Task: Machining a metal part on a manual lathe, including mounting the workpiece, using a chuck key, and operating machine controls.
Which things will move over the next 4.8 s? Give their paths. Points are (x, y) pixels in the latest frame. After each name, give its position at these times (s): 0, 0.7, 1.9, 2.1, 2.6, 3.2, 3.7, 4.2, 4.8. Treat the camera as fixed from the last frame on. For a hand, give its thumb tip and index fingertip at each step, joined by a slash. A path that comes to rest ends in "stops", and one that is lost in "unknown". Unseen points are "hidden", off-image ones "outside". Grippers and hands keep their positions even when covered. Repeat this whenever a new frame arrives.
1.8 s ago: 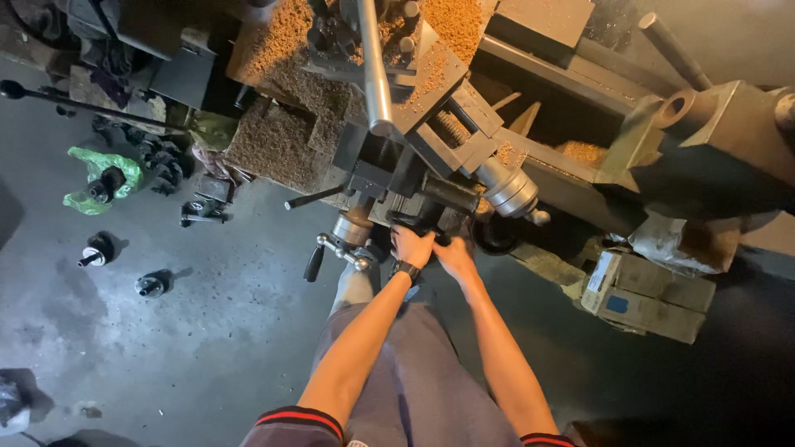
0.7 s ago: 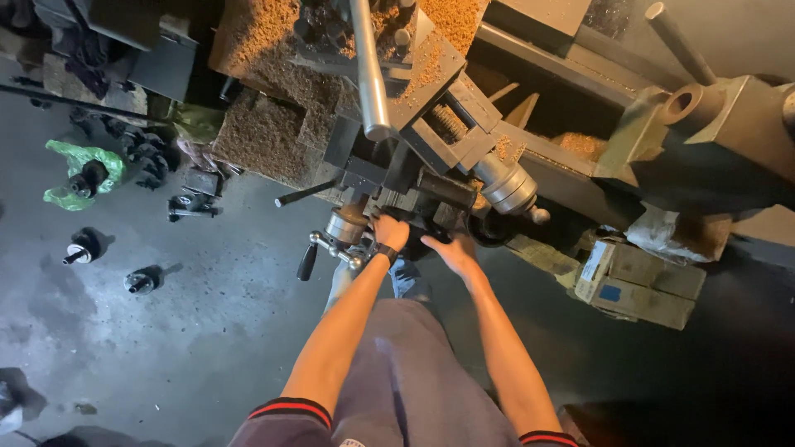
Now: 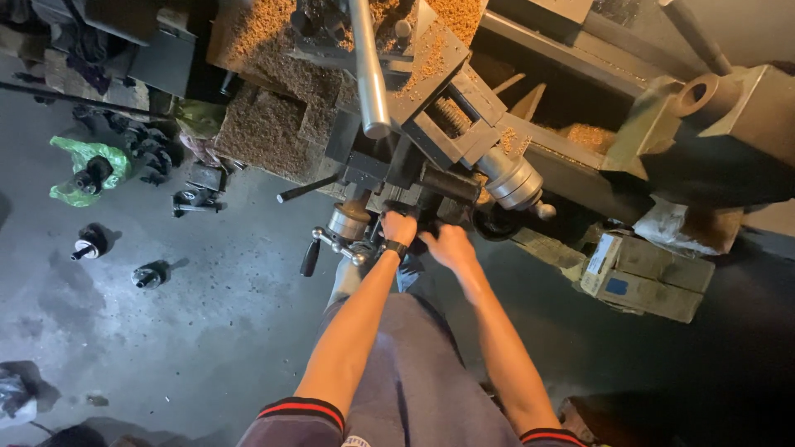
black carriage handwheel: (412, 221) (421, 223) (430, 228) (429, 227) (428, 223) (421, 225) (421, 218) stops
chrome cross-slide crank: (338, 246) (338, 246) (338, 246) (338, 246) (338, 246) (338, 246) (352, 251) stops
left hand: (413, 209)/(392, 206) (398, 209)/(397, 212) (410, 200)/(408, 206) (409, 203)/(411, 204) (414, 225)/(412, 225) (382, 248)/(381, 244) (350, 247)/(332, 233) stops
right hand: (422, 235)/(435, 233) (429, 237)/(440, 229) (441, 241)/(466, 232) (436, 239)/(450, 235) (423, 234)/(437, 230) (418, 231)/(446, 237) (418, 227)/(438, 230) (408, 218)/(430, 221) (412, 220)/(422, 226)

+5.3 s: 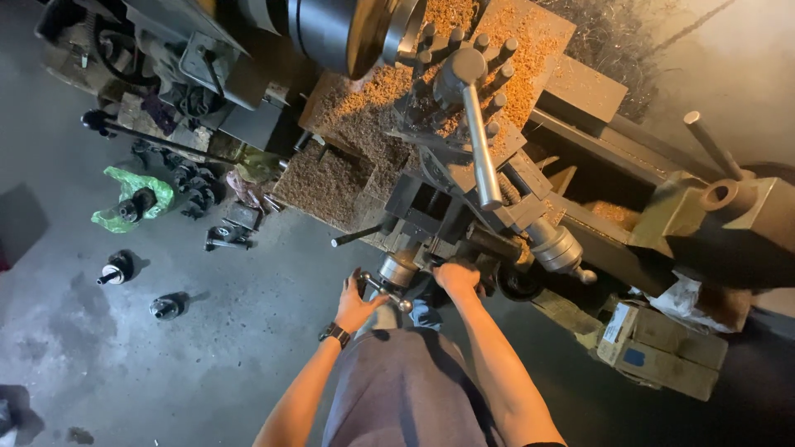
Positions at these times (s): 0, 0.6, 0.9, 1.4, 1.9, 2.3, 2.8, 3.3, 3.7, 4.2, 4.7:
black carriage handwheel: (447, 267) (463, 284) (463, 284) (473, 299) (478, 289) (482, 285) (472, 286) (482, 285) (486, 288) (486, 283) (487, 280)
chrome cross-slide crank: (384, 292) (384, 303) (389, 312) (396, 317) (397, 312) (393, 313) (393, 308) (393, 305) (394, 306) (390, 303) (391, 295)
left hand: (386, 294)/(360, 267) (412, 328)/(409, 328) (376, 286)/(384, 295) (403, 308)/(413, 307) (414, 305)/(407, 294) (408, 318)/(402, 295) (396, 318)/(393, 290) (403, 316)/(382, 286) (404, 316)/(379, 286) (402, 315)/(374, 285) (406, 306)/(372, 278)
right hand: (438, 269)/(453, 272) (447, 301)/(455, 293) (426, 291)/(420, 300) (484, 334)/(481, 339) (480, 331)/(480, 336) (490, 296)/(489, 297) (493, 301)/(489, 304) (499, 297)/(493, 302) (491, 290)/(486, 297) stops

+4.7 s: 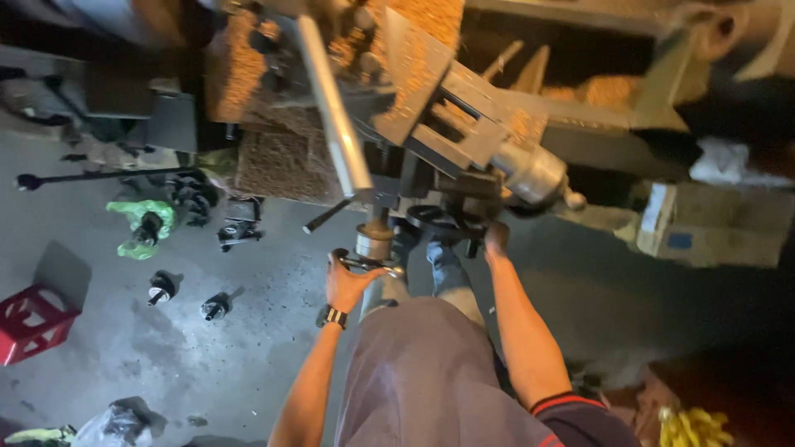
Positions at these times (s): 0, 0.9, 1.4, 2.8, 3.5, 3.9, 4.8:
black carriage handwheel: (447, 223) (467, 211) stops
chrome cross-slide crank: (368, 263) (402, 272) (369, 261) (412, 272) stops
T-handle chuck key: hidden hidden hidden (264, 126) (141, 207) outside outside
small black switch lever: hidden (45, 89) hidden (62, 126) stops
left hand: (383, 270)/(342, 251) (81, 111)/(39, 87) (314, 266)/(311, 252) (265, 125)/(258, 133) (142, 198)/(139, 211) outside outside
right hand: (486, 220)/(483, 225) (446, 252)/(448, 256) (428, 247)/(424, 253) (563, 169)/(583, 158) (476, 64)/(501, 45) (479, 119)/(498, 105) (260, 34)/(268, 28)

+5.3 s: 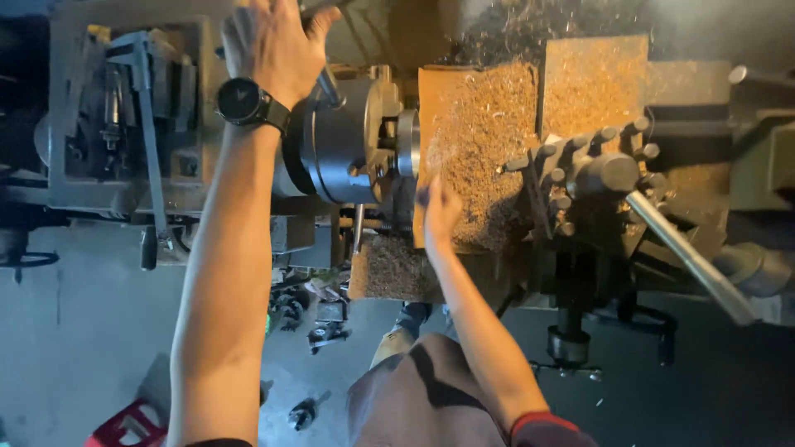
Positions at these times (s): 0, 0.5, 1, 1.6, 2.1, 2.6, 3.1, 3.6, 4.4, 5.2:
shiny machined metal drum with shaft: (407, 143) (407, 143) (407, 143) (407, 143) (407, 143) hidden hidden hidden outside outside
T-handle chuck key: (304, 50) (318, 106) (283, 121) (317, 134) (344, 117) (270, 103) (346, 212) hidden hidden hidden
left hand: (332, 16)/outside (313, 107)/(280, 76) (235, 137)/(230, 127) (292, 158)/(275, 112) (307, 142)/(280, 83) (220, 182)/(192, 156) (372, 313)/(371, 297) (363, 362)/(348, 356) outside outside
right hand: (436, 180)/(424, 191) (413, 258)/(406, 265) (417, 313)/(405, 311) (333, 188)/(351, 191) (387, 115)/(393, 108) (378, 134)/(393, 107) unknown

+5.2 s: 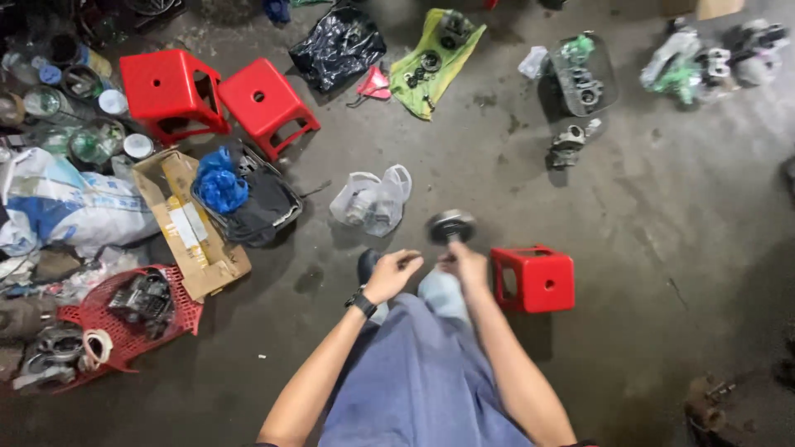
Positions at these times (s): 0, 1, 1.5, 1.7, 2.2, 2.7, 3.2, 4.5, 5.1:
dull metal drum with shaft: (396, 260) (396, 260) (396, 260) (396, 260) (396, 260) (396, 260) (411, 245) (224, 427) outside
left hand: (419, 260)/(419, 252) (273, 194)/(277, 202) (362, 181)/(360, 181) (359, 168)/(358, 164) (379, 208)/(377, 206) (415, 256)/(421, 251) (426, 258)/(429, 254) outside outside
right hand: (456, 242)/(448, 250) (562, 121)/(588, 128) (326, 233)/(324, 233) (222, 216)/(220, 215) (287, 195)/(285, 194) (378, 251)/(377, 246) (379, 240)/(378, 235) outside outside

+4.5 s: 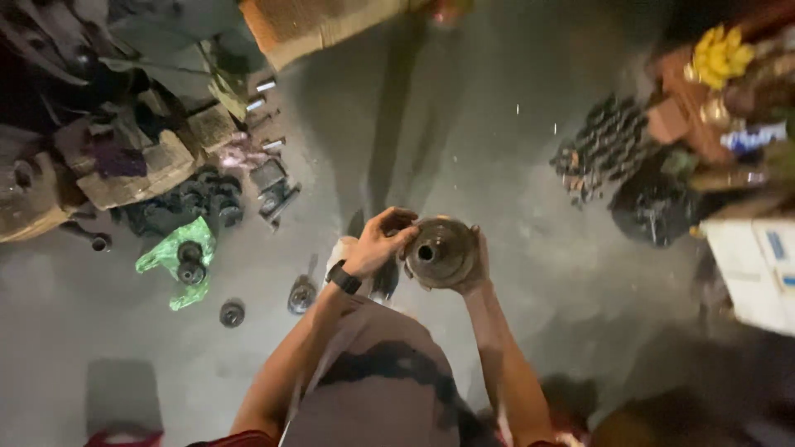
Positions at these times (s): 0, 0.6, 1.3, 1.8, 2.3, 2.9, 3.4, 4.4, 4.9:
dull metal drum with shaft: (439, 252) (457, 76) outside outside outside outside outside outside outside
left hand: (413, 234)/(415, 221) (419, 37)/(430, 41) outside outside outside outside outside outside outside
right hand: (481, 227)/(427, 226) (506, 14)/(449, 17) outside outside outside outside outside outside outside

